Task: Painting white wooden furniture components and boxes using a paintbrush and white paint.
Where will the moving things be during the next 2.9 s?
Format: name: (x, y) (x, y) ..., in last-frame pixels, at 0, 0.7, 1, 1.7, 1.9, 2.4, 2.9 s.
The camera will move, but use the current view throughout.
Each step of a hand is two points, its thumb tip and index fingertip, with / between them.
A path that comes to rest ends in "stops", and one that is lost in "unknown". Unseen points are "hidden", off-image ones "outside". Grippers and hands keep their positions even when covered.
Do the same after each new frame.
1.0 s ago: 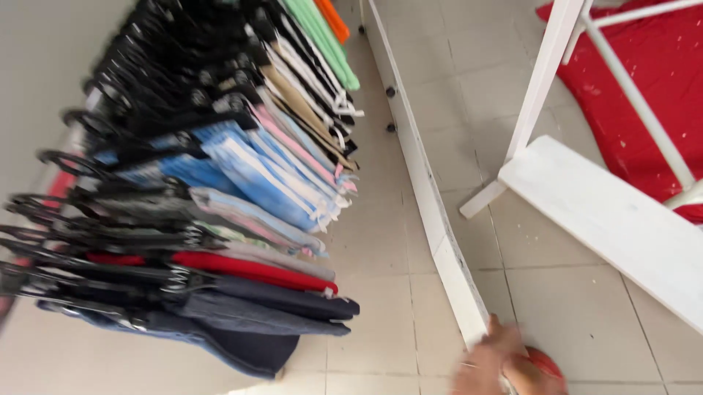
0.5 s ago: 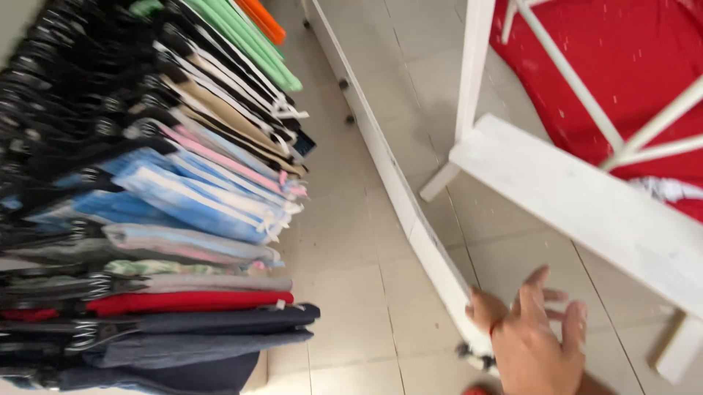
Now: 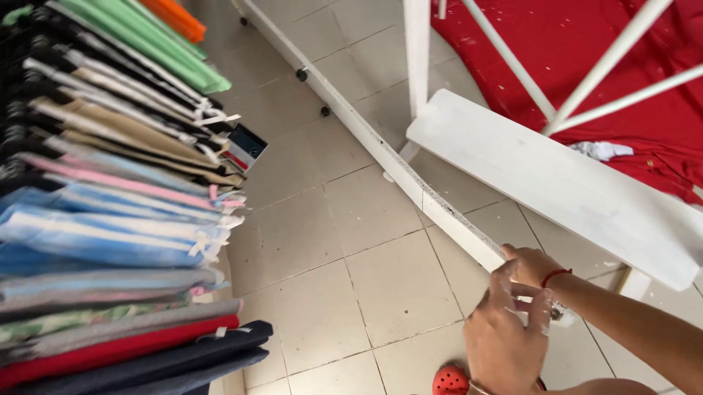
long white board with caster wheels: (368, 140) (397, 161) (407, 159) (444, 171) (446, 168) (451, 172) (431, 182)
left hand: (542, 291)/(517, 264) (587, 315)/(561, 285) (597, 319)/(570, 287) (604, 328)/(577, 296) (613, 330)/(583, 298) (625, 337)/(591, 304) (594, 335)/(571, 301)
right hand: (504, 267)/(504, 262) (576, 327)/(578, 320) (632, 336)/(633, 324) outside outside/(699, 339) outside (702, 373)/(702, 358)

